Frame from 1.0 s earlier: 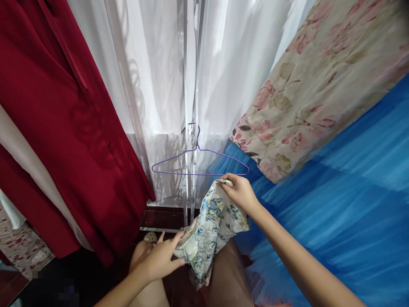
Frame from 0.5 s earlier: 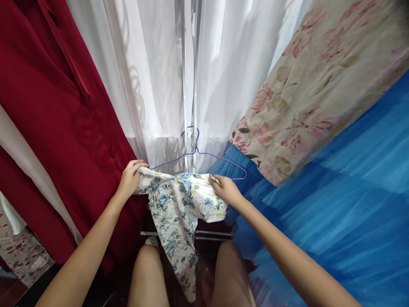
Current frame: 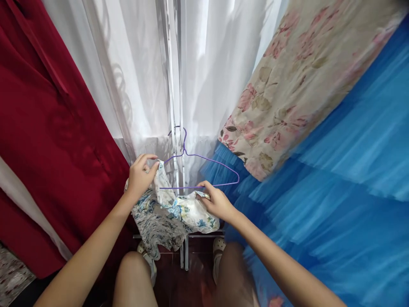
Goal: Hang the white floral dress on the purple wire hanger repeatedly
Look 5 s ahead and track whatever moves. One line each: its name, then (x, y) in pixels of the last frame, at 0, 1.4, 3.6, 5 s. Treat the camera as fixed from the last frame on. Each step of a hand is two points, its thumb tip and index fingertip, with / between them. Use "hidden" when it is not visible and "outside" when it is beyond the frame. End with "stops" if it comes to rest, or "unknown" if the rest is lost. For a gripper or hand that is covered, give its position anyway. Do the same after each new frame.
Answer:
white floral dress: (169, 217) (181, 230) (166, 226) (176, 217)
purple wire hanger: (187, 167) (178, 167) (171, 168) (171, 168)
left hand: (157, 165)/(158, 161) (130, 185)/(127, 176) unknown
right hand: (204, 199)/(198, 189) (217, 190)/(207, 184) (184, 239)/(183, 239) (184, 222)/(184, 233)

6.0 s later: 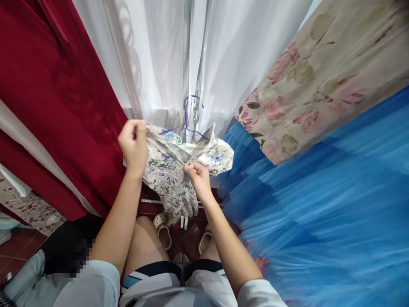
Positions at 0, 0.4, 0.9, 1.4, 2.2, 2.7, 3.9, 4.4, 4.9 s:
white floral dress: (176, 171) (193, 181) (193, 217) (218, 210) (185, 176) (191, 179) (170, 194) (177, 191) (182, 189)
purple wire hanger: (187, 136) (187, 136) (187, 136) (187, 136) (181, 135) (185, 138) (209, 147) (203, 143) (200, 140)
left hand: (144, 126)/(147, 131) (161, 163)/(162, 169) (199, 185)/(201, 190) unknown
right hand: (185, 165)/(190, 174) (187, 184)/(191, 192) (197, 210)/(193, 214) (240, 169)/(233, 166) (210, 149)/(206, 149) (225, 149)/(218, 150) (219, 229)/(206, 233) (218, 233)/(208, 234) (189, 202)/(193, 210)

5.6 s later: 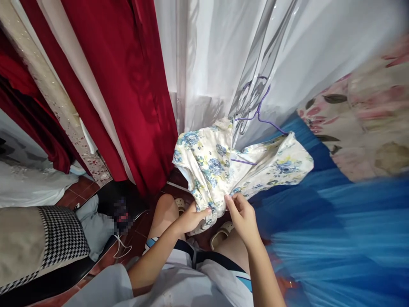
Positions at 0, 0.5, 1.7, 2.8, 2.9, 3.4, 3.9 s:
white floral dress: (220, 177) (235, 173) (241, 163) (262, 183) (275, 186) (240, 224) (221, 175)
left hand: (213, 210)/(213, 198) (212, 198)/(213, 194) (246, 121)/(244, 127) (252, 172)/(251, 179) (264, 185)/(264, 191) (217, 211)/(208, 212) (190, 134)/(192, 133)
right hand: (227, 199)/(231, 208) (221, 196)/(220, 206) (255, 148)/(255, 158) (247, 201)/(251, 191) (239, 204)/(239, 190) (259, 219)/(249, 211) (254, 175)/(261, 155)

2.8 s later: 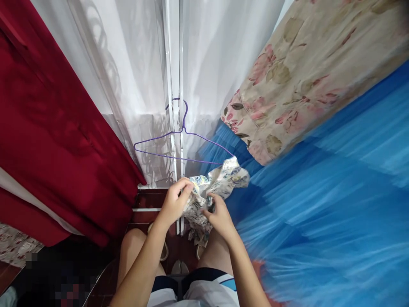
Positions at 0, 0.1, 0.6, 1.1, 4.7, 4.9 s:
white floral dress: (208, 189) (216, 190) (200, 240) (170, 196) (158, 200) (158, 194)
left hand: (193, 186)/(196, 192) (205, 195)/(208, 200) (179, 234)/(173, 237) (130, 161)/(133, 158) unknown
right hand: (203, 209)/(205, 198) (196, 218)/(193, 202) (209, 231)/(202, 224) (196, 189)/(199, 166) (185, 216)/(182, 217) (169, 206)/(175, 218)

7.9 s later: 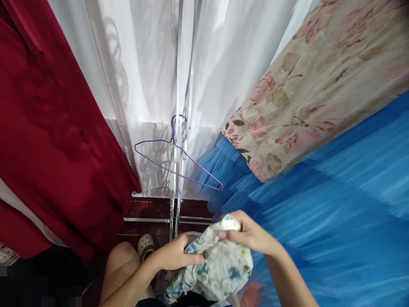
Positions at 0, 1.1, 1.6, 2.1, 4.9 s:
white floral dress: (211, 260) (169, 194) (176, 193) (176, 201) (159, 210)
purple wire hanger: (176, 160) (165, 154) (171, 154) (171, 156) (174, 167)
right hand: (221, 235)/(228, 240) (198, 166)/(198, 163) (199, 165)/(198, 163) (229, 183)/(210, 184) (209, 170)/(201, 165)

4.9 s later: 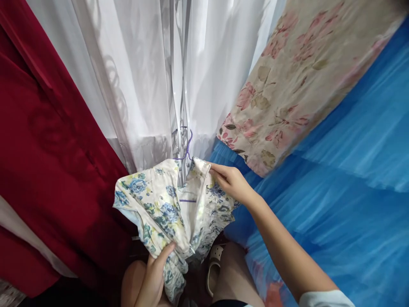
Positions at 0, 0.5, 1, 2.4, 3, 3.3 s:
white floral dress: (174, 215) (189, 215) (187, 218) (197, 207) (194, 196) (208, 216)
purple wire hanger: (187, 171) (200, 162) stops
right hand: (214, 171)/(206, 167) (214, 234)/(212, 243) (203, 234)/(206, 251) (199, 174)/(197, 185) (195, 198)/(198, 209) (232, 206)/(231, 215)

